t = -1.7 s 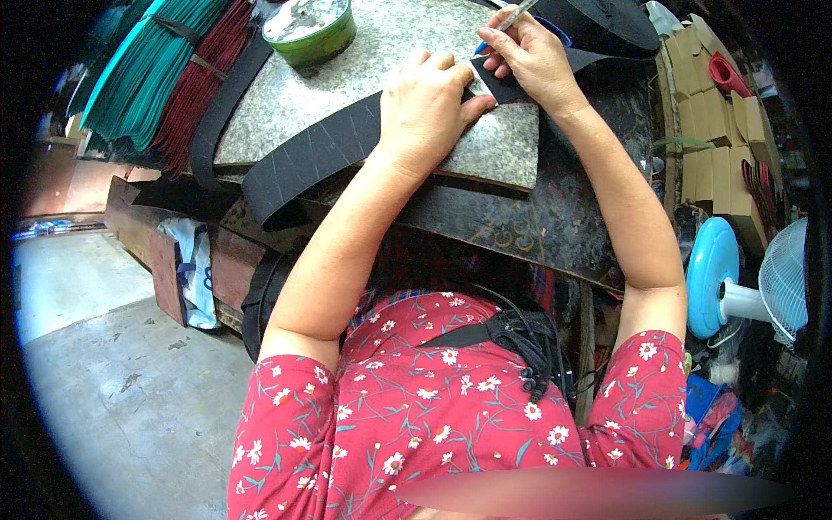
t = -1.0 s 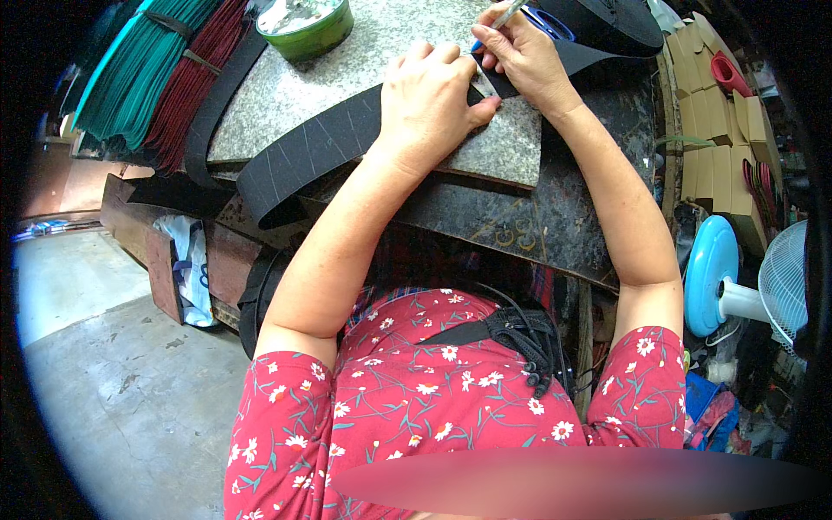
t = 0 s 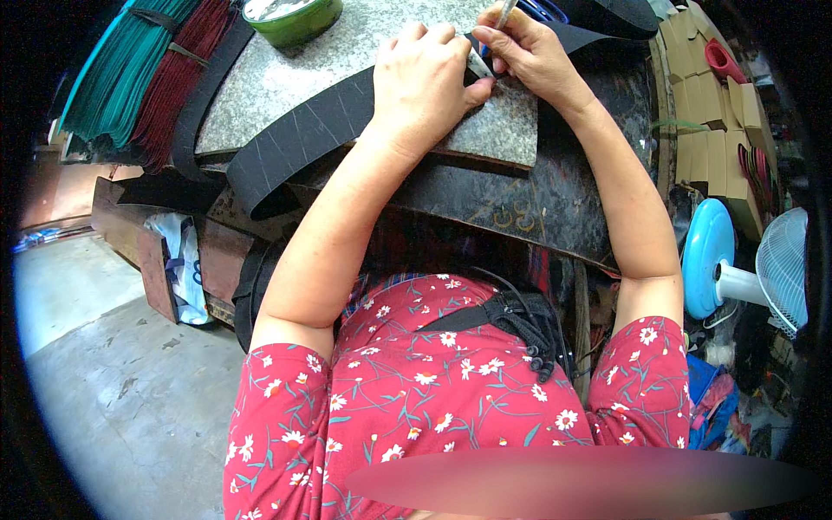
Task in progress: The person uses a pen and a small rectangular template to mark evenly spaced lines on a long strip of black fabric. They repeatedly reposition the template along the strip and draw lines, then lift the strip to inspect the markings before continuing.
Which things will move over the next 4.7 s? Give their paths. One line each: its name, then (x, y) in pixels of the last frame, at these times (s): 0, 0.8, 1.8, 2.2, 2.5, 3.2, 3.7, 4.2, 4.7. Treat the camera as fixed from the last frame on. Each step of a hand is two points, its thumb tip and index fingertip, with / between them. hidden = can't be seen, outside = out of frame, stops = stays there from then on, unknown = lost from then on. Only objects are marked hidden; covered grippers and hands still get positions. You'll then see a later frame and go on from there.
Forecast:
pen with blue cap: (499, 23) (502, 33) (489, 14) (490, 12) (449, 23) (488, 34) (506, 22) (515, 20) (512, 18)
small white rectangular template: (478, 64) (474, 65) (471, 60) (470, 59) (464, 58) (495, 55) (502, 46) stops
left hand: (481, 86)/(462, 54) (480, 87)/(458, 56) (483, 83)/(444, 18) (483, 84)/(439, 7) (466, 78)/(423, 10) (373, 47)/(360, 9) (470, 123)/(490, 103) (372, 172)/(352, 134) (397, 174)/(360, 123)
right hand: (479, 37)/(477, 42) (480, 46)/(473, 45) (461, 26)/(457, 22) (472, 13)/(461, 19) (464, 42)/(466, 28) (500, 61)/(496, 42) (512, 58)/(503, 30) stops

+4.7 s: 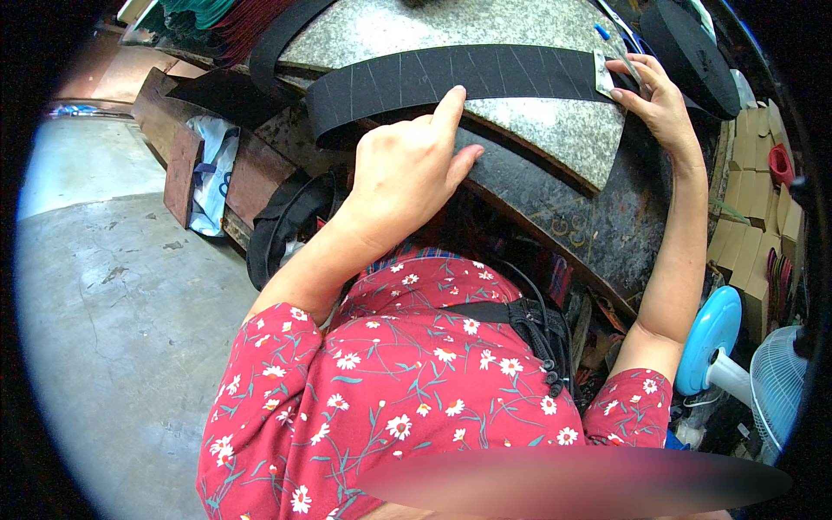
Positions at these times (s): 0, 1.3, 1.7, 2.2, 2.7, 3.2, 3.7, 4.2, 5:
left hand: (476, 151)/(459, 91) (466, 145)/(457, 87) (469, 148)/(458, 81) (441, 139)/(455, 82) (448, 130)/(455, 83) (448, 131)/(456, 83) (446, 139)/(457, 83) (471, 131)/(473, 77) (342, 112)/(341, 88)

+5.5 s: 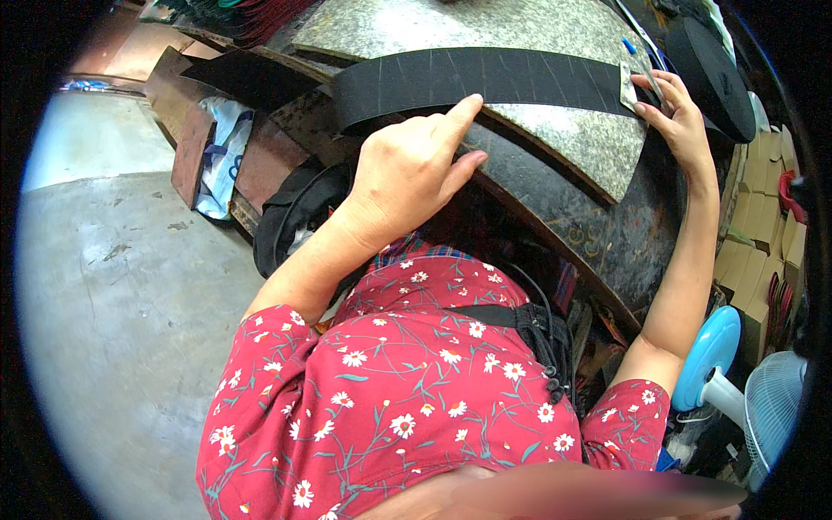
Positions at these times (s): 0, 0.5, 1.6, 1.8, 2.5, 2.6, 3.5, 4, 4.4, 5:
long black fabric strip: (439, 77) (439, 77) (439, 77) (439, 77) (439, 77) (439, 77) (439, 77) (439, 77) (439, 77) (451, 64)
left hand: (478, 159)/(482, 96) (488, 159)/(484, 93) (485, 143)/(477, 92) (489, 141)/(482, 90) (488, 151)/(483, 81) (484, 152)/(481, 88) (477, 139)/(482, 90) (547, 191)/(573, 155) (532, 164)/(550, 115) (492, 145)/(482, 97)

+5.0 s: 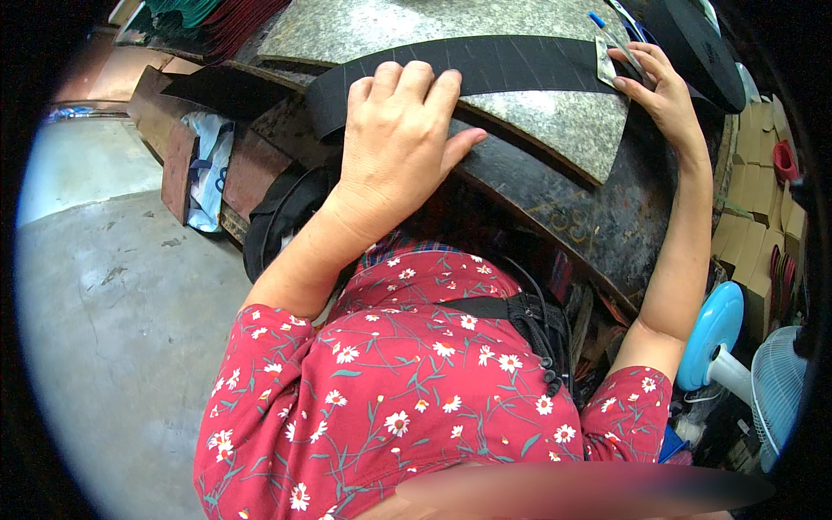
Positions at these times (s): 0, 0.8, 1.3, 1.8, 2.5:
pen with blue cap: (618, 44) (591, 60) (603, 45) (614, 50) (600, 51)
long black fabric strip: (416, 56) (428, 52) (416, 67) (425, 70) (422, 70)
left hand: (467, 134)/(452, 86) (509, 138)/(501, 81) (530, 121)/(509, 79) (552, 119)/(544, 76) (555, 105)/(548, 71)

